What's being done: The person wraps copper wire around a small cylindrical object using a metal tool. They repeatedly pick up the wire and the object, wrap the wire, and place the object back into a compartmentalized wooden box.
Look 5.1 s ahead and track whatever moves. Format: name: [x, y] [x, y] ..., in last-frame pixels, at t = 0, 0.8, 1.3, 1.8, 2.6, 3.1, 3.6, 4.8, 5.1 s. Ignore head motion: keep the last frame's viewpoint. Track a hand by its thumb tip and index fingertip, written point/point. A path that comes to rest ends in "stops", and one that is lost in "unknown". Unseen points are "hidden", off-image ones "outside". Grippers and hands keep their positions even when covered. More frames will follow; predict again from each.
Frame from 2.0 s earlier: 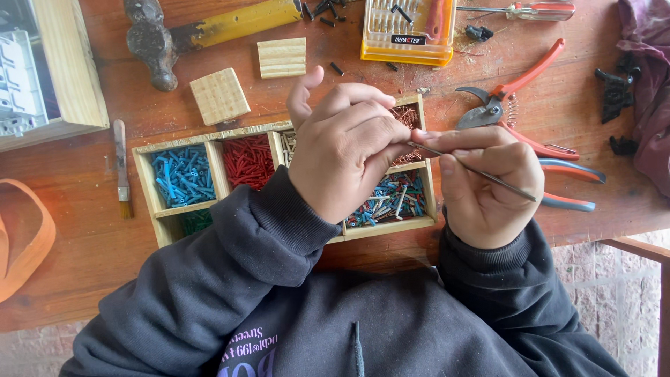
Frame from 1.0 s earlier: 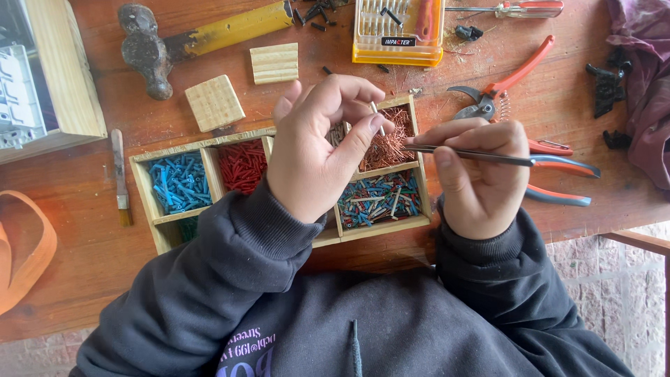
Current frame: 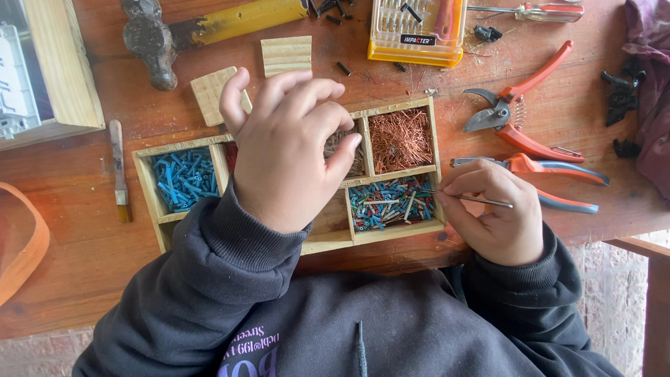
metal tweezers: [468, 198] [473, 183] [283, 193] [324, 201] [489, 202] [472, 221] [472, 206] [483, 207] [470, 209]
short blue wire insulation piece: hidden [427, 187] [223, 196] hidden hidden hidden hidden hidden hidden
left hand: [352, 135]/[342, 128] [340, 197]/[343, 204] [42, 148]/[89, 149] [120, 173]/[181, 178] [127, 147]/[166, 159] [125, 146]/[163, 159] [125, 146]/[163, 160] [137, 142]/[173, 158] [135, 143]/[173, 157]
right hand: [438, 191]/[453, 195] [471, 179]/[481, 185] [268, 191]/[289, 201] [308, 194]/[296, 189] [475, 195]/[475, 192] [454, 211]/[462, 216] [452, 201]/[462, 196] [473, 199]/[487, 200] [452, 201]/[464, 203]

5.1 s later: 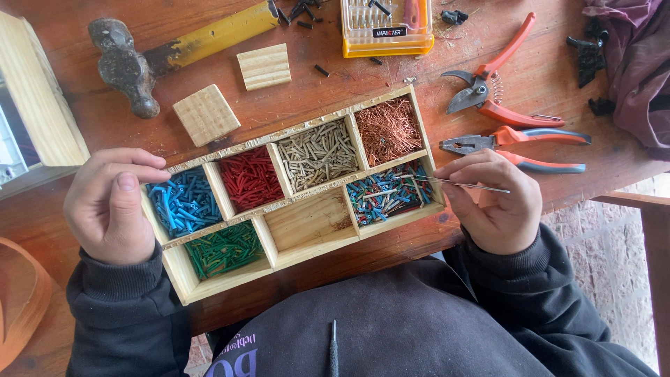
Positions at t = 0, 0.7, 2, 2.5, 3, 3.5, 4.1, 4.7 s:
metal tweezers: [462, 184] hidden [508, 106] [497, 106] [493, 100] [497, 99] [511, 94] [454, 104]
short white insulated wire piece: hidden [441, 143] [430, 102] [426, 103] [419, 104] [409, 114] [392, 122] [383, 107]
left hand: [124, 171]/[164, 180] [426, 130]/[431, 126] [433, 105]/[436, 106] [427, 108]/[429, 107] [424, 109]/[420, 106] [406, 117]/[410, 115] [392, 120]/[389, 124] [381, 112]/[378, 113]
right hand: [444, 180]/[456, 180] [470, 155]/[466, 155] [483, 106]/[491, 99] [469, 105]/[486, 103] [467, 99]/[490, 96] [473, 100]/[492, 98] [494, 93]/[509, 93] [426, 115]/[437, 108]

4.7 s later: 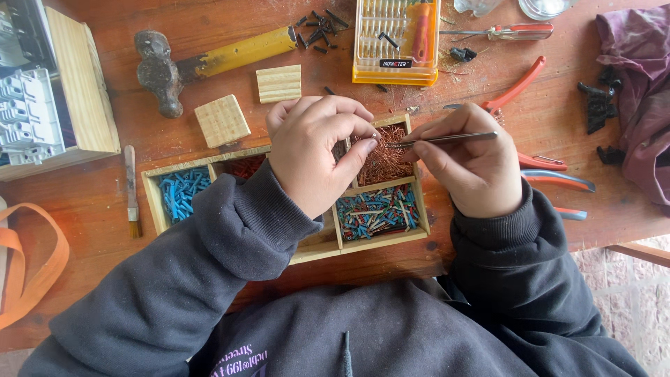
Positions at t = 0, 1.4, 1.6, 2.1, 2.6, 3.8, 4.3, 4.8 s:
metal tweezers: [444, 139] [458, 151] [452, 154] [454, 160] [422, 204] [440, 198] [507, 150] [472, 157]
short white insulated wire piece: [376, 135] [375, 137] [373, 128] [335, 166] hidden hidden hidden hidden
short white insulated wire piece: hidden hidden hidden hidden hidden hidden [401, 174] [397, 151]
left hand: [374, 139]/[371, 140] [372, 129]/[385, 135] [368, 129]/[383, 133] [336, 166]/[320, 171] [351, 193]/[350, 196] [374, 200]/[370, 203] [398, 170]/[406, 170] [395, 150]/[398, 147]
right hand: [417, 146]/[429, 142] [433, 149]/[441, 145] [427, 151]/[431, 147] [423, 160]/[426, 150] [396, 210]/[395, 209] [409, 195]/[413, 205] [498, 152]/[487, 140] [453, 152]/[455, 149]

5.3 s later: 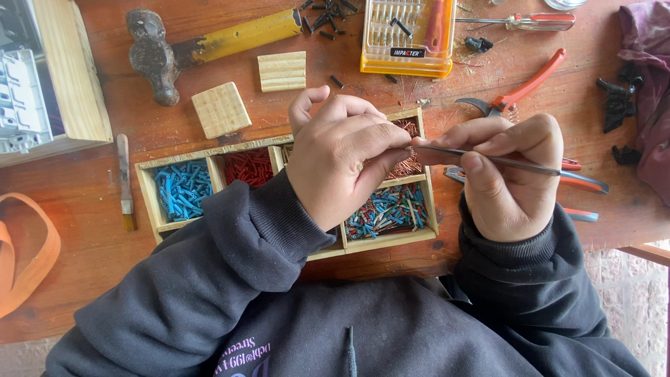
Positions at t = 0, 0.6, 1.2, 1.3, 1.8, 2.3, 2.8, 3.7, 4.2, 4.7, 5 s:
metal tweezers: [488, 158] [480, 171] [475, 183] [485, 176] [488, 165] [485, 166] [482, 175] [495, 168] [493, 160] [468, 163] [469, 161]
short white insulated wire piece: [410, 148] [409, 150] [408, 155] [411, 154] [414, 156] [412, 156] hidden hidden [403, 127] [392, 136] [395, 138]
left hand: [414, 148]/[413, 142] [414, 149]/[412, 145] [415, 156]/[408, 151] [418, 155]/[410, 150] [414, 157]/[413, 151] [416, 159]/[411, 151] [398, 151]/[408, 152] [407, 143]/[411, 154] [401, 133]/[405, 131] [394, 128]/[389, 130] [398, 133]/[391, 133]
right hand: [471, 155]/[493, 149] [461, 166]/[488, 162] [449, 174]/[477, 178] [453, 175]/[485, 170] [457, 162]/[479, 164] [457, 163]/[477, 165] [443, 168]/[466, 174] [475, 162]/[503, 161] [466, 155]/[486, 145] [440, 159]/[464, 153] [441, 154]/[464, 151]

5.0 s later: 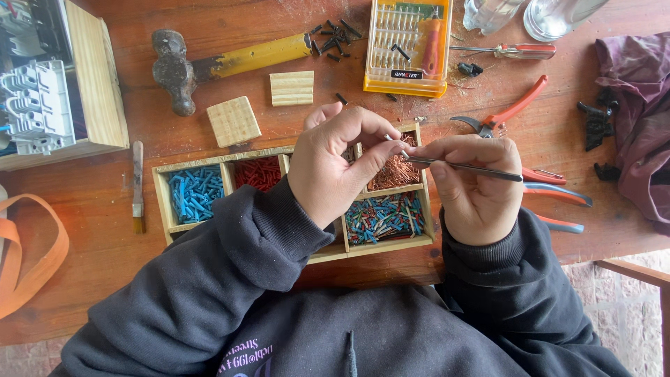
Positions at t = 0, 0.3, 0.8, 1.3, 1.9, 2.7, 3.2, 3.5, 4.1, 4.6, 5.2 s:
metal tweezers: [464, 169] [463, 165] [458, 164] [456, 163] [453, 166] [488, 178] [481, 185] [486, 180] [438, 198] [430, 201] [480, 177]
short white insulated wire piece: [397, 147] [397, 148] [393, 144] [378, 129] [382, 133] [406, 164] [407, 164] [365, 153] hidden hidden hidden
left hand: [400, 143]/[393, 142] [400, 145]/[394, 146] [397, 141]/[388, 146] [380, 125]/[372, 127] [383, 128]/[384, 124] [410, 155]/[403, 160] [407, 156]/[403, 158] [364, 157]/[359, 155] [371, 145]/[358, 152] [377, 151]/[366, 153] [405, 178]/[404, 169]
right hand: [439, 163]/[459, 160] [437, 157]/[456, 158] [436, 154]/[455, 158] [432, 155]/[449, 161] [424, 159]/[440, 160] [464, 173]/[488, 168] [450, 175]/[476, 176] [458, 174]/[483, 169] [407, 206]/[414, 199] [403, 208]/[408, 201] [449, 176]/[472, 178]

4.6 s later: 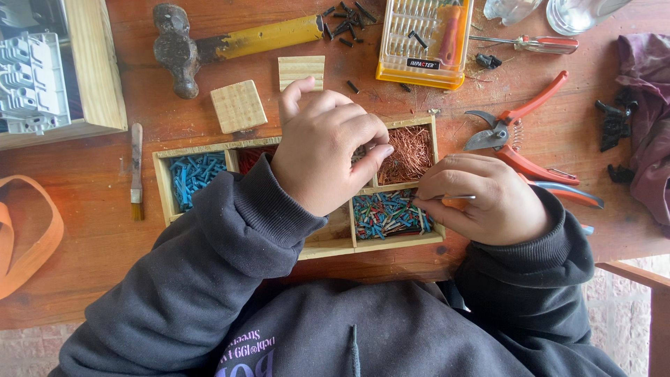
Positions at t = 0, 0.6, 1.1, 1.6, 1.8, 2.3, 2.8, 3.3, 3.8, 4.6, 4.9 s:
metal tweezers: [443, 198] [499, 176] [493, 169] [473, 162] [473, 164] [467, 170] [464, 168] [464, 164] [465, 164] [474, 167] [469, 170]
short wire piece with copper strands: hidden [428, 170] [418, 164] [412, 152] [413, 153] [413, 152] [416, 156] [415, 153] [411, 146] [410, 154] [411, 152]
left hand: [390, 143]/[378, 145] [420, 174]/[420, 164] [416, 167]/[410, 161] [411, 148]/[412, 144] [411, 147]/[412, 143] [414, 149]/[413, 145] [418, 157]/[416, 149] [415, 151]/[411, 148] [408, 138]/[407, 136] [407, 155]/[405, 146] [408, 153]/[408, 145]
right hand: [414, 204]/[420, 197] [467, 173]/[491, 176] [463, 167]/[488, 166] [445, 157]/[446, 151] [447, 160]/[449, 152] [425, 161]/[437, 153] [423, 156]/[437, 159] [422, 153]/[439, 159] [419, 149]/[437, 159] [433, 155]/[434, 152] [424, 157]/[432, 152]

